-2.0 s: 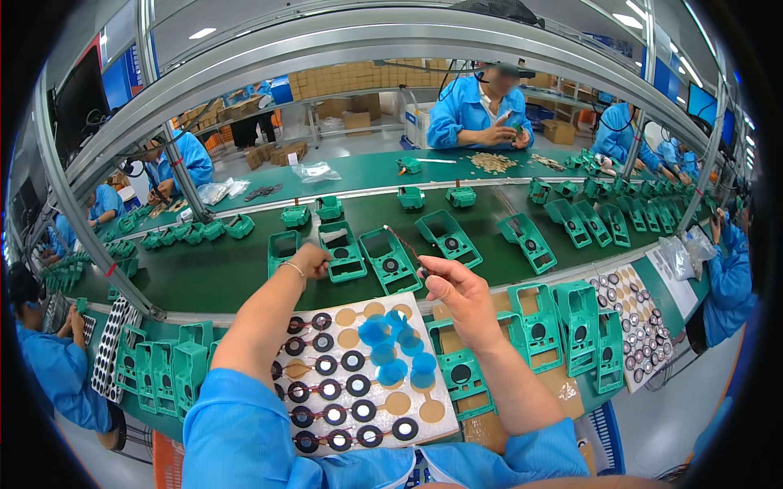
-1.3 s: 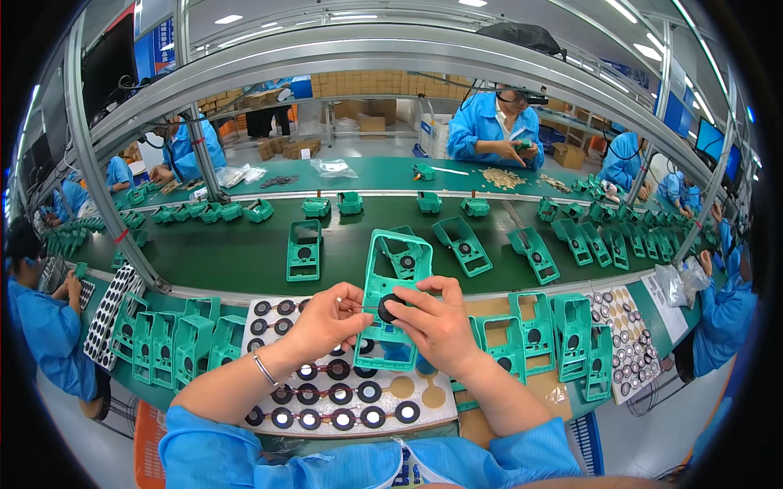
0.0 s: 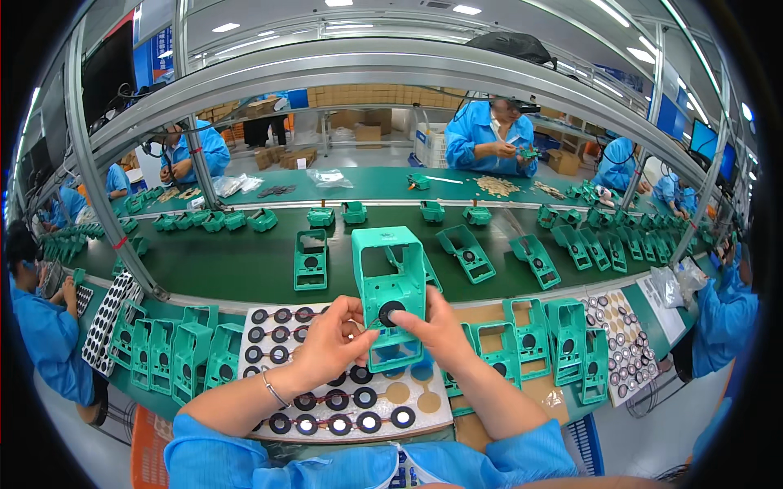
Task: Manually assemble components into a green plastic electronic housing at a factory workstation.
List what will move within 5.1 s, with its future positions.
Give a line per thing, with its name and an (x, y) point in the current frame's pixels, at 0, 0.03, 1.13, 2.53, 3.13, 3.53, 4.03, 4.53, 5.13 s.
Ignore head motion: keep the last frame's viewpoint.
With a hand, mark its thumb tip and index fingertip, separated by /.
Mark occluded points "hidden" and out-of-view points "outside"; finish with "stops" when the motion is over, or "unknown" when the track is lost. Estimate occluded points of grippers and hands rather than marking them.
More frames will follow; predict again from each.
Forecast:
green plastic housing: (391, 300) (393, 300) (380, 271) stops
green plastic housing: (311, 259) (311, 259) (311, 259) (311, 259) (311, 259) (311, 259) (311, 259) (311, 259) (344, 258)
round black wired speaker: (391, 314) (393, 316) (380, 278) stops
round black wired speaker: (305, 314) (305, 314) (305, 314) (373, 330) (377, 318) (371, 319) (411, 276) (432, 265) (420, 262)
round blue protective film: hidden hidden hidden (373, 331) (368, 326) (362, 326) (363, 322) (355, 324) (355, 324)
left hand: (377, 332)/(367, 312) (378, 335)/(369, 313) (341, 263)/(340, 261) (363, 303)/(361, 302) (361, 318)/(361, 320) (356, 319)/(358, 322) (357, 327)/(356, 326) (351, 261)/(344, 262) (326, 263)/(322, 265)
right hand: (398, 313)/(413, 283) (396, 314)/(404, 290) (422, 288)/(422, 274) (389, 311)/(369, 320) (378, 332)/(377, 305) (375, 329)/(371, 305) (417, 283)/(412, 261) (435, 274)/(434, 255) (422, 275)/(426, 255)

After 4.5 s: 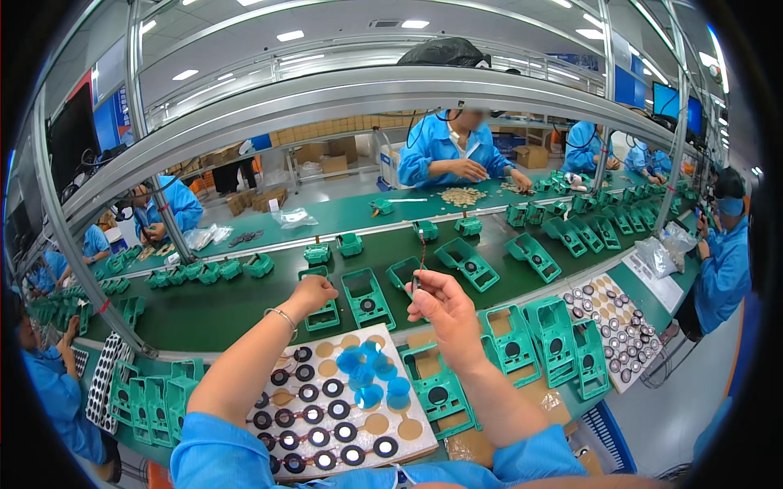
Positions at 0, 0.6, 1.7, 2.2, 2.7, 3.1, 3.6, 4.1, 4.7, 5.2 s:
green plastic housing: (319, 301) (325, 293) (268, 370) (263, 363) (286, 347) (307, 346) (289, 298) (288, 321) stops
round black wired speaker: (415, 285) (404, 280) (304, 366) (288, 364) (292, 360) (299, 363) (280, 302) (256, 345) stops
round black wired speaker: (305, 373) (305, 373) (305, 373) (305, 373) (305, 373) (305, 373) (305, 373) (305, 373) (268, 385) (306, 409)
left hand: (335, 295)/(328, 297) (311, 302)/(307, 304) (325, 367)/(322, 353) (323, 369)/(319, 351) (328, 369)/(318, 344) (336, 373)/(325, 349) (285, 296)/(282, 294) (288, 350)/(287, 348) (306, 343)/(301, 340) (348, 366)/(345, 362)
right hand: (420, 293)/(416, 274) (407, 297)/(408, 275) (348, 368)/(336, 354) (346, 371)/(330, 357) (349, 350)/(363, 324) (347, 353)/(345, 340) (376, 324)/(378, 308) (364, 354)/(365, 349) (366, 356)/(367, 352) (361, 380)/(352, 352)

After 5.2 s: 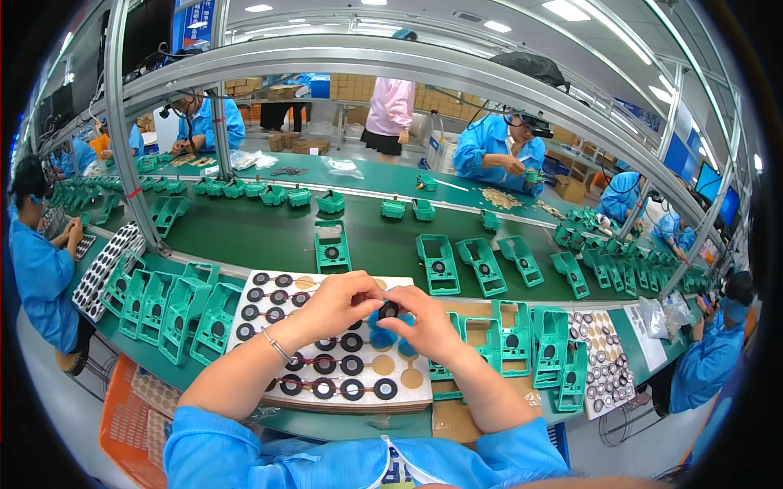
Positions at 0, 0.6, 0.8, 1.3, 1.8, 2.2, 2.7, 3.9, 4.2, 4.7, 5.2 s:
round black wired speaker: (388, 312) (383, 311) (387, 310) (388, 310) (437, 270) (433, 277) (435, 279) (437, 283) (436, 283) (426, 291) (488, 261)
round blue protective film: hidden hidden hidden (376, 317) (375, 330) (356, 325) (343, 331) (359, 296) stops
left hand: (378, 306)/(376, 302) (370, 305)/(372, 307) (373, 305)/(375, 307) (373, 309)/(375, 312) (371, 324)/(372, 323) (360, 310)/(363, 306) (337, 324)/(335, 312) (344, 296)/(343, 287) (335, 303)/(337, 297) (338, 320)/(338, 314) (416, 343)/(420, 335)
right hand: (384, 323)/(384, 294) (384, 321)/(389, 301) (383, 325)/(388, 300) (386, 327)/(388, 299) (427, 287)/(433, 263) (426, 291)/(428, 265) (425, 293)/(428, 269) (424, 297)/(426, 272) (427, 298)/(426, 271) (423, 302)/(418, 276) (478, 272)/(475, 244)

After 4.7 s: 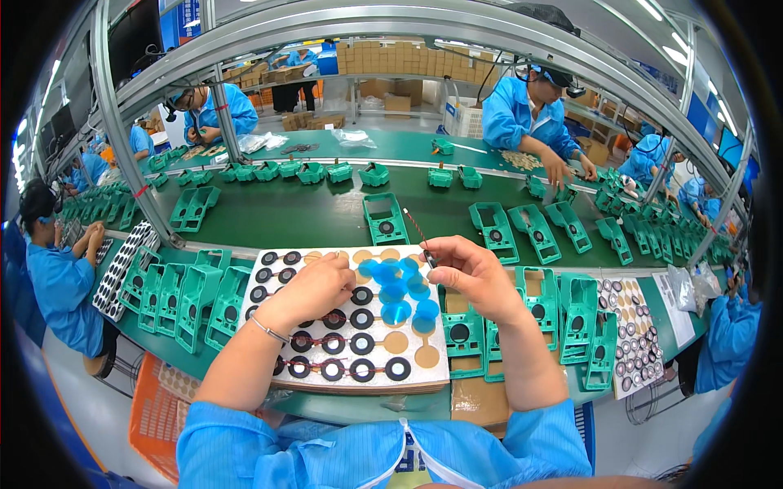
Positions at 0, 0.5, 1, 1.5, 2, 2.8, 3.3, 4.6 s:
green plastic housing: (460, 330) (460, 330) (463, 327) (429, 273) (410, 279) (412, 276) (407, 272) (404, 259)
round black wired speaker: (431, 260) (499, 223) (540, 215) (466, 262) (428, 284) (447, 254) (406, 276) (404, 268)
left hand: (349, 295)/(349, 289) (431, 318)/(436, 308) (456, 276)/(456, 272) (410, 218)/(412, 207) (385, 211)/(368, 187) (383, 272)/(401, 268) (392, 287)/(399, 265) (390, 287)/(388, 247)
right hand: (434, 273)/(428, 244) (492, 237)/(489, 205) (522, 224)/(523, 197) (462, 283)/(453, 260) (436, 280)/(414, 270) (437, 282)/(440, 243) (416, 295)/(408, 276) (419, 274)/(437, 236)

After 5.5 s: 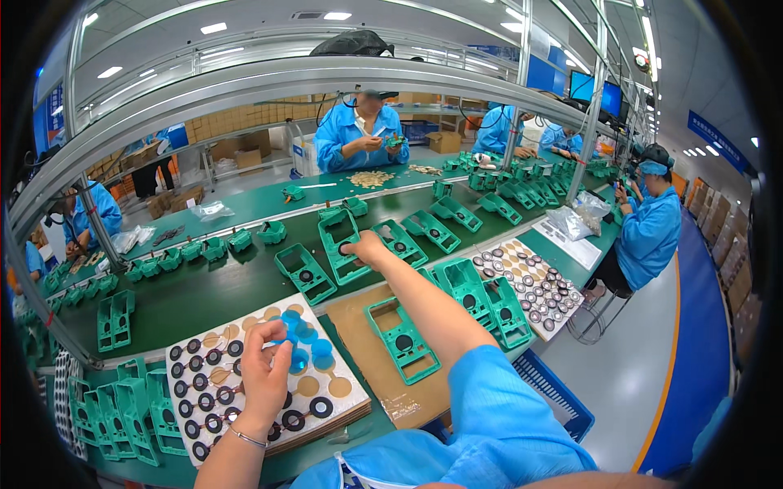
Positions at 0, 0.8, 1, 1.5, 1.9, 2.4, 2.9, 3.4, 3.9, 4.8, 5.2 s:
green plastic housing: (343, 244) (384, 239) stops
round black wired speaker: (345, 248) (385, 241) stops
round black wired speaker: (321, 407) (321, 407) (321, 407) (321, 407) (321, 407) (321, 407) (323, 404) (303, 341) (299, 329) (309, 283) (307, 292)
left hand: (287, 346)/(281, 325) (294, 350)/(294, 339) (294, 349)/(294, 339) (334, 393)/(331, 375) (308, 365)/(305, 356) (313, 417)/(310, 399) (302, 410)/(301, 400) (286, 348)/(281, 341) (283, 337)/(288, 337) (285, 354)/(287, 356) (280, 355)/(279, 355)
right hand: (339, 249)/(347, 245) (321, 268)/(323, 248) (318, 272)/(319, 254) (309, 277)/(308, 268) (314, 279)/(311, 279) (309, 332)/(308, 328) (310, 344)/(309, 339) (309, 362)/(289, 337) (303, 349)/(287, 320) (312, 303)/(305, 279) (310, 306)/(301, 280)

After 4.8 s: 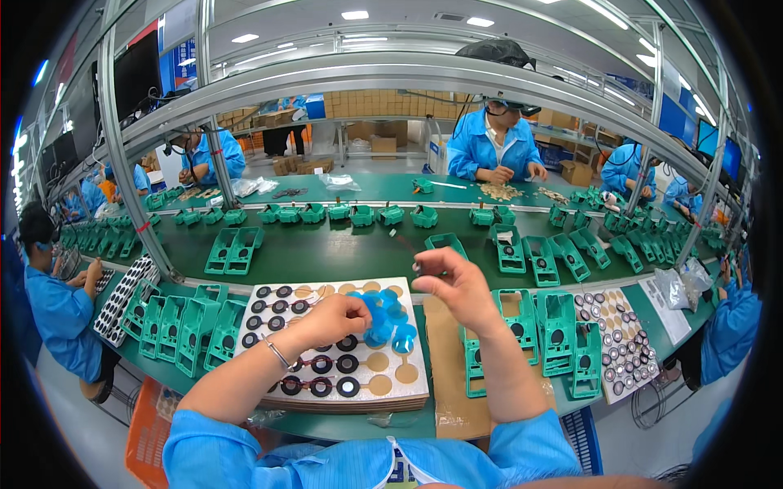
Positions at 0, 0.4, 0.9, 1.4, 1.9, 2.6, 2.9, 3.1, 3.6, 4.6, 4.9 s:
green plastic housing: (243, 251) (243, 251) (243, 251) (256, 230) (288, 241) (349, 216) (350, 304) (353, 307) (355, 309) (365, 299) (356, 292)
round black wired speaker: (416, 268) (412, 274) (420, 264) (433, 260) (425, 258) (418, 273) (380, 299) (358, 314) (360, 319) (370, 319) (360, 312)
round blue protective film: (373, 322) (373, 319) (372, 304) (372, 304) (372, 304) (372, 304) hidden hidden hidden hidden hidden
left hand: (369, 325)/(369, 327) (364, 325)/(362, 325) (246, 248)/(238, 246) (264, 262)/(249, 250) (256, 258)/(249, 250) (290, 262)/(301, 255) (342, 320)/(347, 297) (350, 335)/(345, 301) (354, 337)/(350, 301) (360, 347)/(352, 309) (348, 342)/(341, 304)
right hand: (414, 285)/(415, 261) (411, 287)/(410, 261) (422, 278)/(419, 254) (438, 265)/(437, 250) (421, 270)/(419, 253) (414, 288)/(416, 262) (387, 318)/(386, 292) (375, 330)/(367, 310) (375, 333)/(362, 318) (372, 319)/(370, 297) (367, 305)/(363, 290)

